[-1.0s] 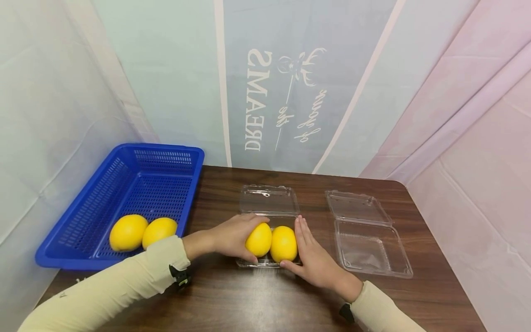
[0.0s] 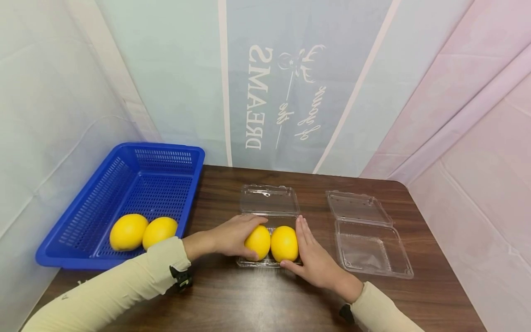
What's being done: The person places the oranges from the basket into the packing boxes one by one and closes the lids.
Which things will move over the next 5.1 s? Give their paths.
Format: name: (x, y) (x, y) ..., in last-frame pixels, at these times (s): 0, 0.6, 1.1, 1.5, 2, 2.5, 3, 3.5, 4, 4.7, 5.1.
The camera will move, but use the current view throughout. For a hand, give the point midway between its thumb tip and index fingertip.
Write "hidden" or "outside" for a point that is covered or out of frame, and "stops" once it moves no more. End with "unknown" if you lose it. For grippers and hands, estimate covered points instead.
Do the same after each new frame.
left hand: (267, 240) (266, 230) (251, 217) (247, 211) (245, 209) (246, 210) (248, 210) (247, 207) (248, 204) (243, 202) (242, 200)
right hand: (293, 243) (293, 243) (293, 241) (295, 234) (300, 216) (301, 214) (302, 211) (304, 208) (305, 207) (308, 207) (313, 206)

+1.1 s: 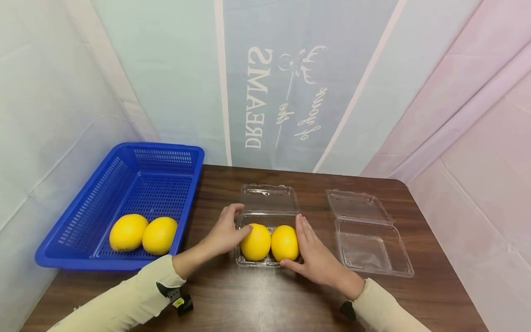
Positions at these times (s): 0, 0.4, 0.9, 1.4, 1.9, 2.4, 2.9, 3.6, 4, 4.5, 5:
left hand: (251, 218) (246, 213) (245, 211) (246, 212) (248, 211) (247, 209) (248, 206) (243, 204) (241, 202) (242, 202) (245, 212)
right hand: (293, 242) (294, 236) (300, 218) (300, 215) (302, 212) (304, 209) (305, 208) (308, 208) (313, 207) stops

